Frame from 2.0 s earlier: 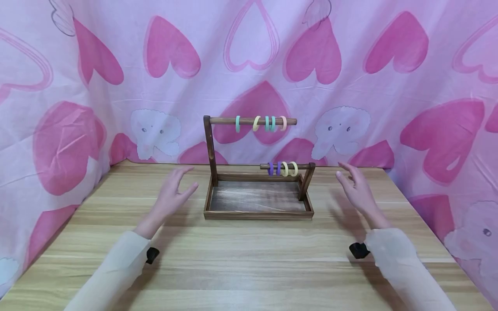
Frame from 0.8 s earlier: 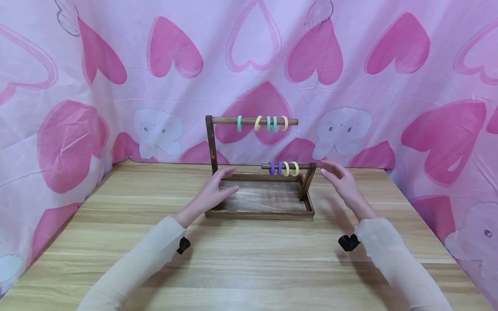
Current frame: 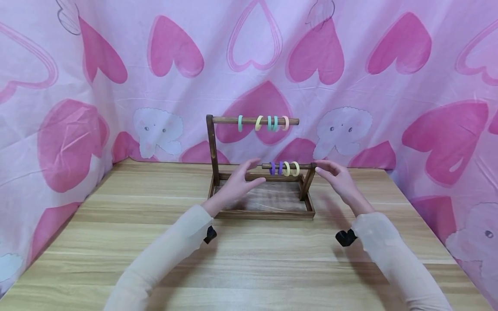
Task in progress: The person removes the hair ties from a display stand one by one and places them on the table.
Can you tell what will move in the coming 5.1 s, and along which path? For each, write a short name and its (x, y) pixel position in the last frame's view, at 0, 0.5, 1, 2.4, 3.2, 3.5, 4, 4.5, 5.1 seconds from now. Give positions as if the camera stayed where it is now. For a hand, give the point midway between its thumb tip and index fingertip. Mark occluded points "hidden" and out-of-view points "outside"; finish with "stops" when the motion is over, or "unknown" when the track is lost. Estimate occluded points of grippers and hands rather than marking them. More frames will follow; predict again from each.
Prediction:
purple hair tie: (272, 168) (272, 168) (272, 168) (273, 167) (260, 163) (247, 163) (230, 165) (218, 175) (210, 191)
left hand: (264, 168) (271, 165) (273, 166) (277, 167) (263, 163) (252, 162) (232, 166) (220, 176) (213, 191)

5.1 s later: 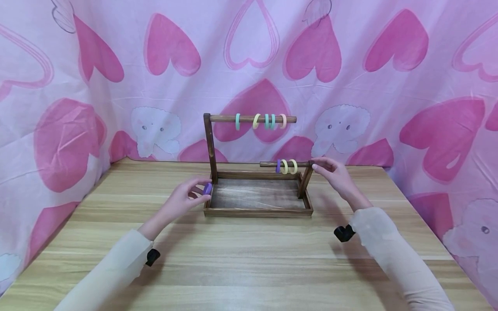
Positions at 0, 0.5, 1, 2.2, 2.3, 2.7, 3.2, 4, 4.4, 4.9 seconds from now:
purple hair tie: (208, 189) (201, 202) (195, 210) (175, 218) (173, 219) (167, 222) (167, 223) hidden hidden hidden
left hand: (210, 190) (204, 202) (199, 212) (179, 222) (176, 222) (172, 226) (170, 226) (200, 206) (220, 201) (237, 190)

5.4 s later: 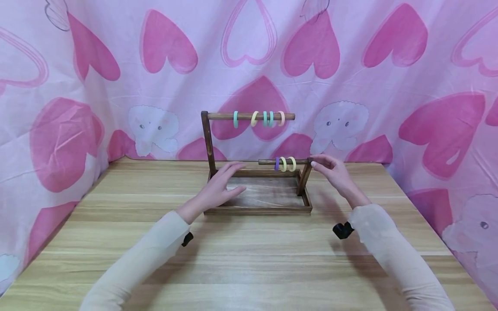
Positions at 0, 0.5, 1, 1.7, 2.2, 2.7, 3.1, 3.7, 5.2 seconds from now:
purple hair tie: (277, 164) (277, 164) (277, 164) (277, 164) (277, 163) (275, 163) (274, 163) (264, 162) (238, 169)
left hand: (246, 176) (258, 170) (267, 165) (279, 162) (283, 164) (282, 165) (279, 165) (269, 163) (243, 171)

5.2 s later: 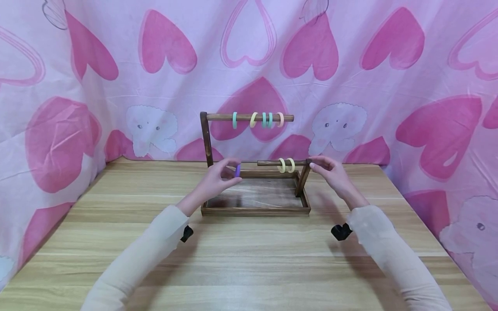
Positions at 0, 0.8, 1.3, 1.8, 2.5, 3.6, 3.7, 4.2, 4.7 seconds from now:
purple hair tie: (237, 170) (231, 176) (222, 188) (214, 200) (201, 213) (189, 222) stops
left hand: (242, 172) (235, 179) (226, 191) (217, 201) (204, 216) (192, 226) (192, 226) (194, 226) (209, 212)

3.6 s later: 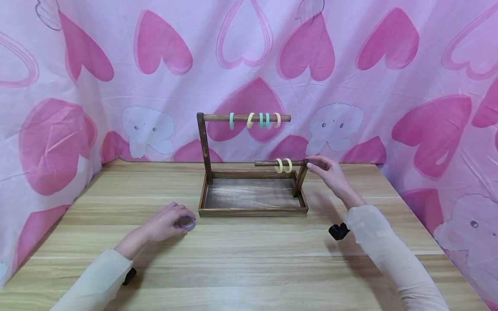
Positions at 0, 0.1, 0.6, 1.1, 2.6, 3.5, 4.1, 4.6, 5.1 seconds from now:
left hand: (190, 227) (190, 227) (191, 227) (206, 212) (249, 174) (270, 162) (283, 163) stops

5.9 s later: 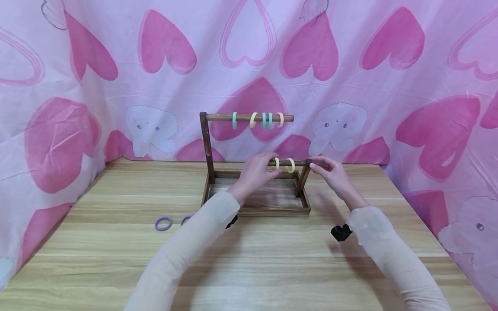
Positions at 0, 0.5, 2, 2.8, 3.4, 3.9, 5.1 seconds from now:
pale yellow hair tie: (277, 163) (270, 162) (238, 162) (235, 173) (236, 184) (238, 196) (228, 226)
left hand: (282, 164) (275, 162) (244, 162) (239, 172) (240, 186) (242, 199) (232, 229)

